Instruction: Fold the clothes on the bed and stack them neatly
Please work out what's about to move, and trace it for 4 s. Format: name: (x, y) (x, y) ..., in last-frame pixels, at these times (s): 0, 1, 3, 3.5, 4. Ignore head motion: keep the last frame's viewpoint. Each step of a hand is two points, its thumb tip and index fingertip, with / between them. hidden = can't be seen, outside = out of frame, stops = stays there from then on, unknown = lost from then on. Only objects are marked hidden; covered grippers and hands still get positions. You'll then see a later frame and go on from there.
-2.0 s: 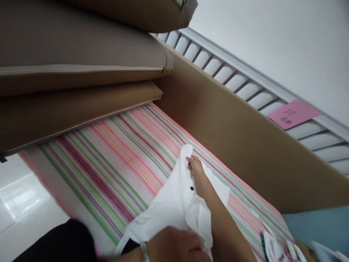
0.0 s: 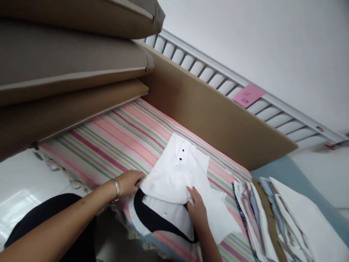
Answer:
white shirt with black collar and buttons: (177, 191) (183, 188) (176, 171) (183, 192) (185, 191)
left hand: (137, 187)/(146, 183) (164, 199)/(167, 179) (167, 192)/(175, 180) (169, 194)/(174, 181) (175, 197)/(185, 187)
right hand: (188, 199)/(187, 188) (170, 188)/(173, 178) (182, 143)/(183, 141) unknown

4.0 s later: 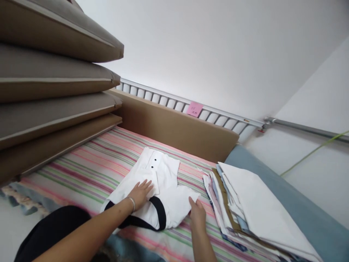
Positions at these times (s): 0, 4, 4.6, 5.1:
white shirt with black collar and buttons: (153, 191) (154, 190) (149, 191) (145, 192)
left hand: (144, 198)/(153, 187) (155, 173)/(157, 169) (74, 232)/(80, 219) (114, 230)/(121, 218)

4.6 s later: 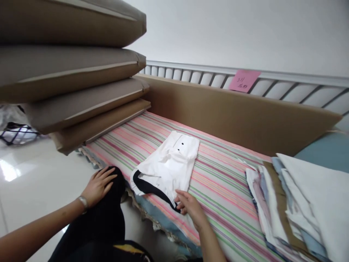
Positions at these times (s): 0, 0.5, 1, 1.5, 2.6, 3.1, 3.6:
white shirt with black collar and buttons: (170, 169) (166, 168) (166, 163) (169, 152) (170, 169) (167, 174) (171, 173)
left hand: (113, 184)/(117, 176) (138, 191)/(144, 184) (148, 193)/(155, 180) (151, 163)/(154, 165) (142, 178)/(144, 174) (133, 179)/(135, 172) (151, 172)/(155, 166)
right hand: (178, 194)/(176, 191) (181, 208)/(183, 208) (180, 184)/(183, 188) (187, 172)/(190, 175) (187, 205)/(191, 204) (191, 206)/(199, 196) (181, 196)/(178, 191)

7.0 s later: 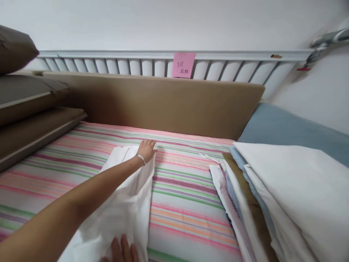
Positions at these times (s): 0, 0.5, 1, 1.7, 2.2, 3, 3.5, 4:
white shirt with black collar and buttons: (120, 211) (121, 207) (121, 210) (102, 243) (96, 245) (90, 249) (97, 240) (97, 244)
left hand: (158, 151)/(156, 144) (162, 166)/(157, 155) (160, 160)/(158, 152) outside outside outside outside outside

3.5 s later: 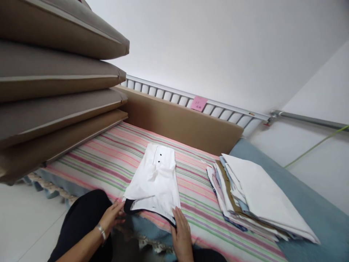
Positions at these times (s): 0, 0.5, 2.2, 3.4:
white shirt with black collar and buttons: (155, 182) (156, 183) (151, 196) (158, 178)
left hand: (125, 200)/(126, 204) (132, 199)/(134, 210) (123, 186)/(126, 195) (156, 183)/(157, 175)
right hand: (174, 225)/(174, 210) (175, 226)/(173, 211) (185, 209)/(181, 210) (162, 182)/(165, 176)

